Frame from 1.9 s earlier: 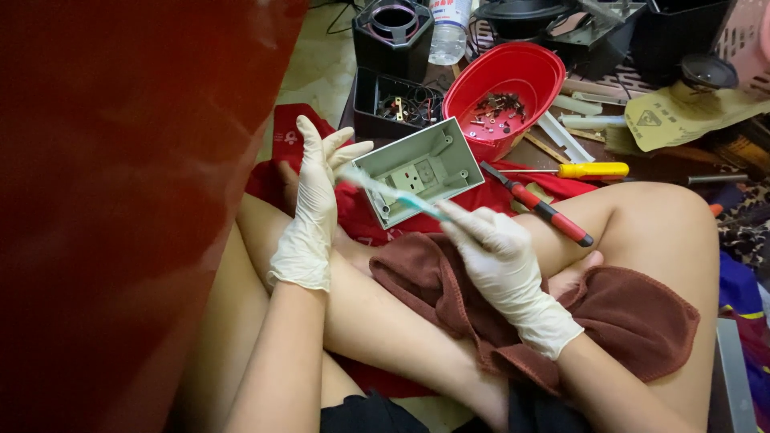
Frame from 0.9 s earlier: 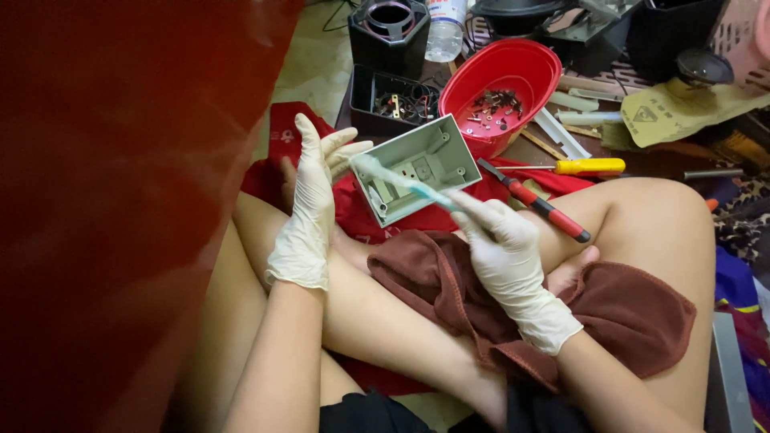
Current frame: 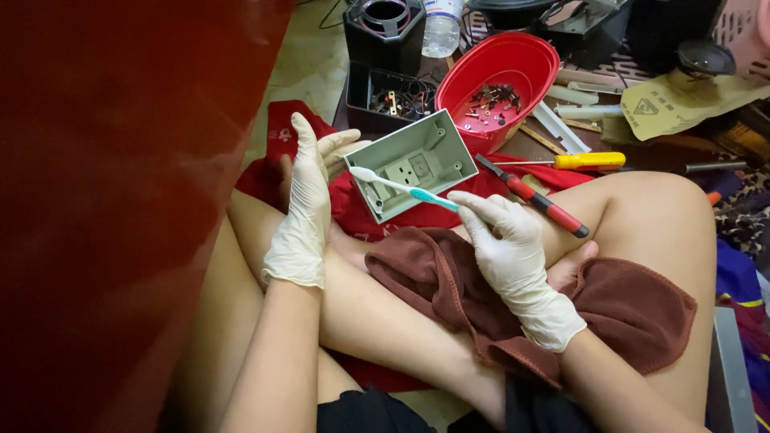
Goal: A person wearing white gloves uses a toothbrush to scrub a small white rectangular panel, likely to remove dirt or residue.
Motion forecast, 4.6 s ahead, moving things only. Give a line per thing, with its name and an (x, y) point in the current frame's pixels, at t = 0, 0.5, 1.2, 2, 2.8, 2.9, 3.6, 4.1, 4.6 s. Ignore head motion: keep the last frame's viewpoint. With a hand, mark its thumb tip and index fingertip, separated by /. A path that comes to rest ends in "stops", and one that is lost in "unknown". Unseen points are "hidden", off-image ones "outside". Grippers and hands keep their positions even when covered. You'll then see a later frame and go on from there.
white and teal toothbrush: (419, 194) (428, 181) (429, 179) (479, 150) (462, 157) (471, 154) (472, 150) (473, 152) (470, 161)
left hand: (287, 125)/(358, 131) (286, 124)/(359, 131) (293, 128)/(363, 135) (352, 136)/(357, 137) (414, 193)/(356, 126) stops
right hand: (459, 210)/(450, 195) (464, 203)/(457, 188) (464, 204)/(459, 185) (508, 180)/(510, 161) (484, 183)/(489, 167) (494, 179)/(500, 163) (490, 177)/(498, 162) (491, 180)/(498, 165) (489, 186)/(493, 172)

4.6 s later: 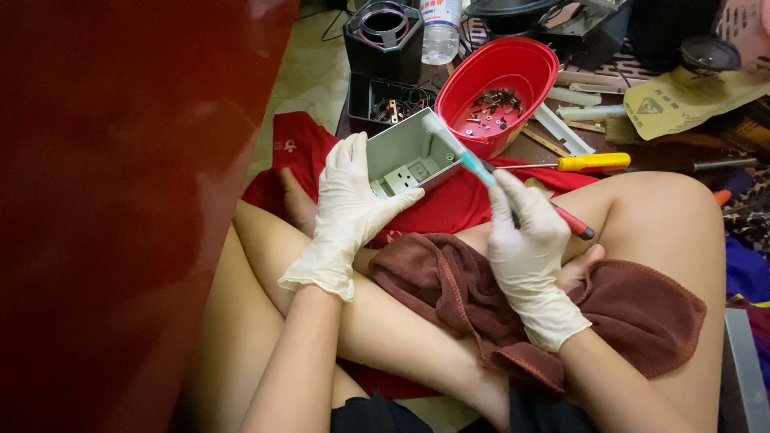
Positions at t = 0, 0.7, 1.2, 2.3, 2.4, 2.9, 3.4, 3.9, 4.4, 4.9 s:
white and teal toothbrush: (470, 161) (485, 155) (467, 160) (478, 171) (492, 174) (497, 178) (470, 202) (470, 202) (493, 189) (492, 188)
right hand: (489, 186)/(493, 171) (504, 183)/(508, 168) (495, 185)/(494, 171) (508, 202)/(510, 186) (515, 204)/(515, 191) (524, 213)/(523, 199) (511, 227)/(509, 212) (502, 227)/(501, 211) (516, 220)/(511, 204) (518, 218)/(519, 201)

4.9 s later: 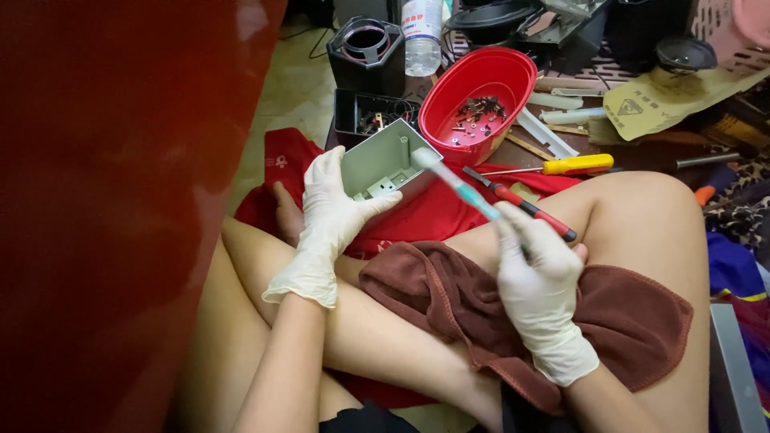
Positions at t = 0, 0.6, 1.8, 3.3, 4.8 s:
white and teal toothbrush: (469, 195) (463, 185) (457, 184) (442, 196) (455, 189)
right hand: (496, 223)/(496, 207) (493, 214)/(491, 197) (487, 210)/(485, 194) (476, 215)/(474, 202) (487, 215)/(487, 201)

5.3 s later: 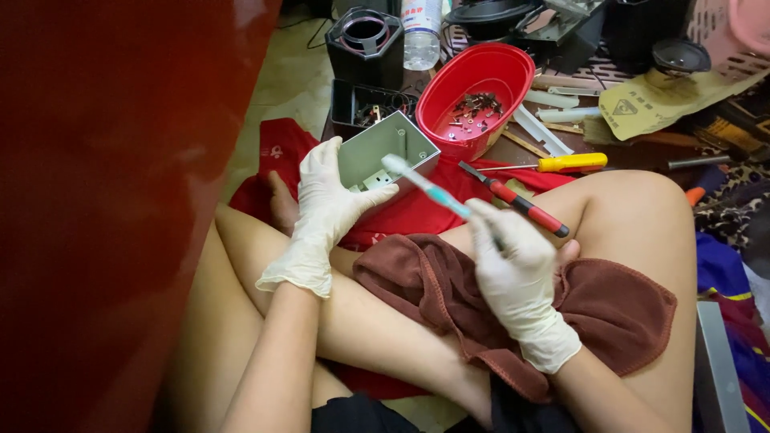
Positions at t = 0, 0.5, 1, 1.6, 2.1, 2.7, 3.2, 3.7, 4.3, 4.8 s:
white and teal toothbrush: (439, 195) (435, 202) (445, 195) (421, 210) (422, 205) (415, 210) (415, 213) (429, 201) (418, 205) (417, 206)
left hand: (396, 194)/(340, 139) (397, 193)/(341, 139) (396, 194)/(341, 139) (394, 196)/(341, 138) (392, 192)/(341, 138) (392, 195)/(341, 136) (396, 196)/(344, 137) (389, 223)/(308, 143) (381, 205)/(319, 134) (383, 205)/(322, 138)
right hand: (477, 218)/(473, 205) (474, 221)/(472, 206) (476, 217)/(472, 204) (459, 226)/(453, 210) (458, 226)/(453, 210) (456, 224)/(447, 212) (455, 229)/(446, 217) (459, 224)/(455, 209) (454, 226)/(448, 208) (452, 227)/(445, 209)

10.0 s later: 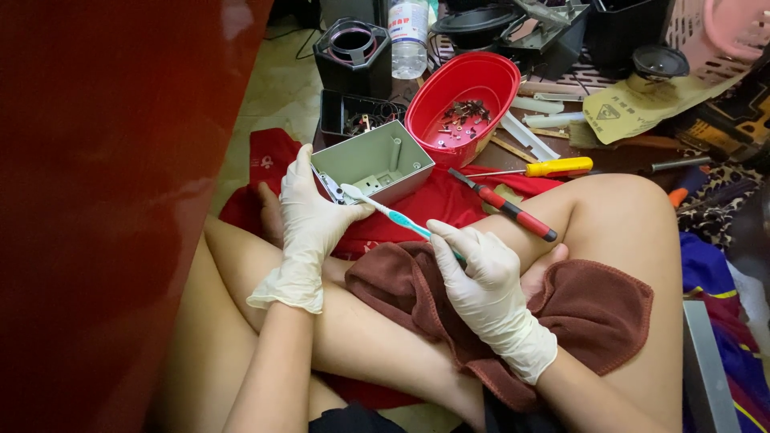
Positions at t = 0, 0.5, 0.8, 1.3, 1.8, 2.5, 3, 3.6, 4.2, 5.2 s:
white and teal toothbrush: (399, 219) (427, 201) (409, 212) (441, 193) (412, 213) (405, 220) (450, 195) (429, 206) (400, 219) (408, 215)
right hand: (433, 235)/(427, 219) (458, 221)/(452, 207) (441, 232)/(435, 217) (472, 215)/(467, 201) (447, 230)/(441, 215) (442, 235)/(434, 222) (485, 221)/(485, 211) (462, 224)/(456, 212) (434, 235)/(427, 222) (440, 229)/(434, 219)

